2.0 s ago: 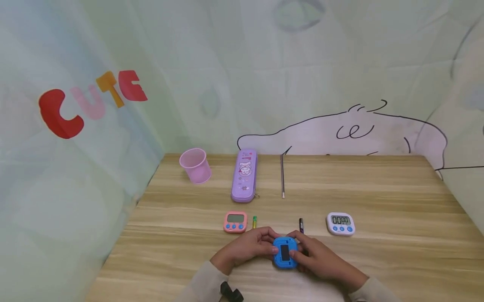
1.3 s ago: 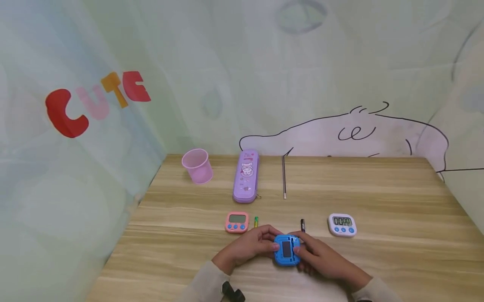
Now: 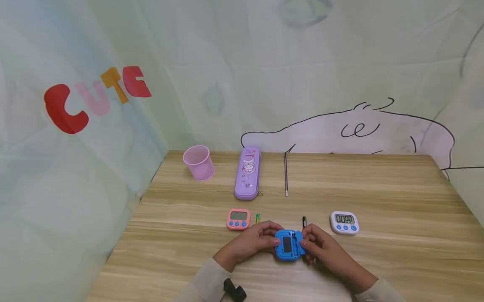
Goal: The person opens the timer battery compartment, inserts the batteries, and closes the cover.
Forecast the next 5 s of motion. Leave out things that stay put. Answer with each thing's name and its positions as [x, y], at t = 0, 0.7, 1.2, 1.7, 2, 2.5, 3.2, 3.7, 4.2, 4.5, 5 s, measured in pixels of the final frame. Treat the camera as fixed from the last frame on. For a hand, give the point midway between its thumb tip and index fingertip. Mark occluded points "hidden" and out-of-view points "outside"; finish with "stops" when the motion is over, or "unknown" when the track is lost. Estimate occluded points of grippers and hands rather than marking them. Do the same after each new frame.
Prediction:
blue battery cover: [300, 244] [305, 251] [307, 258] stops
black battery: [304, 222] [304, 222] [304, 222] [304, 222] [304, 222] [304, 222] [304, 225] [304, 226] [295, 243] stops
right hand: [291, 238] [295, 241] [293, 249] [293, 254] [294, 253] [297, 233] [294, 224] [293, 224] [285, 242] [284, 245] [283, 238]

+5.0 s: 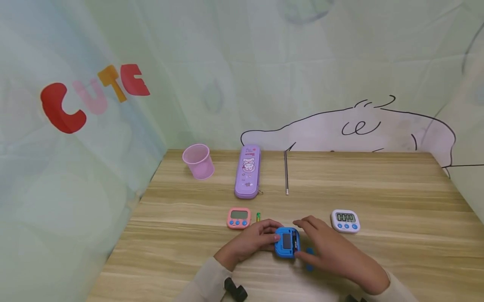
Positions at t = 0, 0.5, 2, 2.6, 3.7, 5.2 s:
blue battery cover: [309, 259] [309, 259] [309, 259] [309, 259] [309, 256] [303, 235]
black battery: [295, 242] [295, 242] [293, 245] [297, 252] [294, 236] [294, 237]
right hand: [284, 237] [282, 238] [280, 240] [283, 235] [296, 253] [292, 223]

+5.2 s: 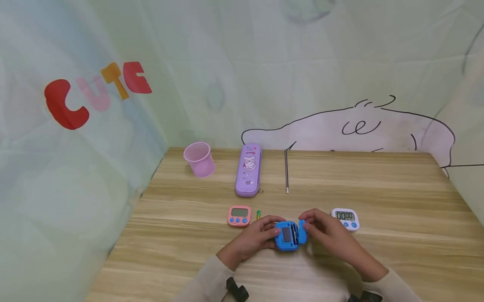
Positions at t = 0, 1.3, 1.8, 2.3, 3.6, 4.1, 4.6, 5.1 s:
blue battery cover: [302, 232] [296, 237] [295, 237] [296, 237] [294, 239] [294, 237] [293, 232] [294, 229]
right hand: [292, 221] [285, 225] [285, 226] [287, 227] [285, 230] [284, 227] [280, 230] [280, 229]

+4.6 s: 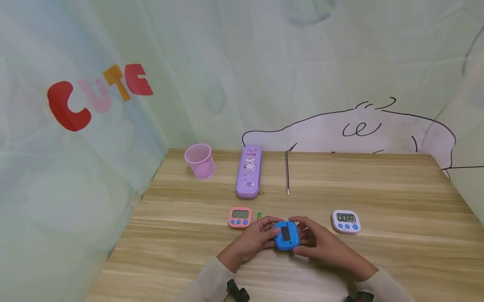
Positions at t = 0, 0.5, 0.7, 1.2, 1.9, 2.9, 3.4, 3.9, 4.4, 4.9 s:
blue digital timer: [286, 235] [287, 232] [288, 226] [290, 221] [292, 222] [292, 226] [295, 220] stops
left hand: [272, 224] [270, 221] [270, 218] [271, 219] [272, 221] [269, 221] [255, 212] [238, 212] [234, 213] [234, 214]
right hand: [281, 232] [281, 230] [283, 226] [288, 222] [287, 221] [286, 227] [291, 221] stops

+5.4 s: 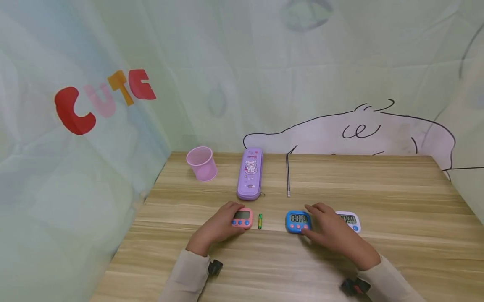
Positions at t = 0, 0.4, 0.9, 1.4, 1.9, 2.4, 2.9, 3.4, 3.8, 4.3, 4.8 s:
pink digital timer: [242, 218] [243, 216] [253, 215] [271, 226] [275, 237] [280, 252] [278, 253] [277, 246] stops
left hand: [236, 216] [237, 214] [247, 212] [263, 222] [266, 230] [273, 246] [271, 248] [264, 242] [259, 237] [259, 233] [263, 234]
right hand: [293, 216] [291, 218] [286, 226] [280, 233] [276, 234] [271, 241] [272, 243] [273, 242] [273, 243] [269, 236] [270, 236]

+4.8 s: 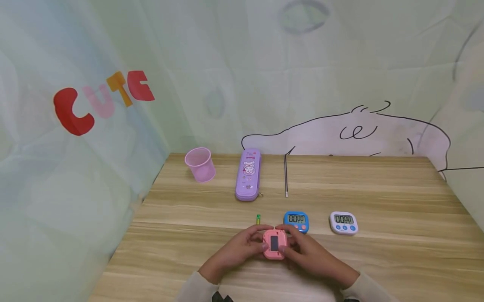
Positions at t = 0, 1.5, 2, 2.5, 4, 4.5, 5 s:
left hand: [261, 234] [264, 243] [265, 243] [265, 244] [266, 241] [265, 240] [262, 237]

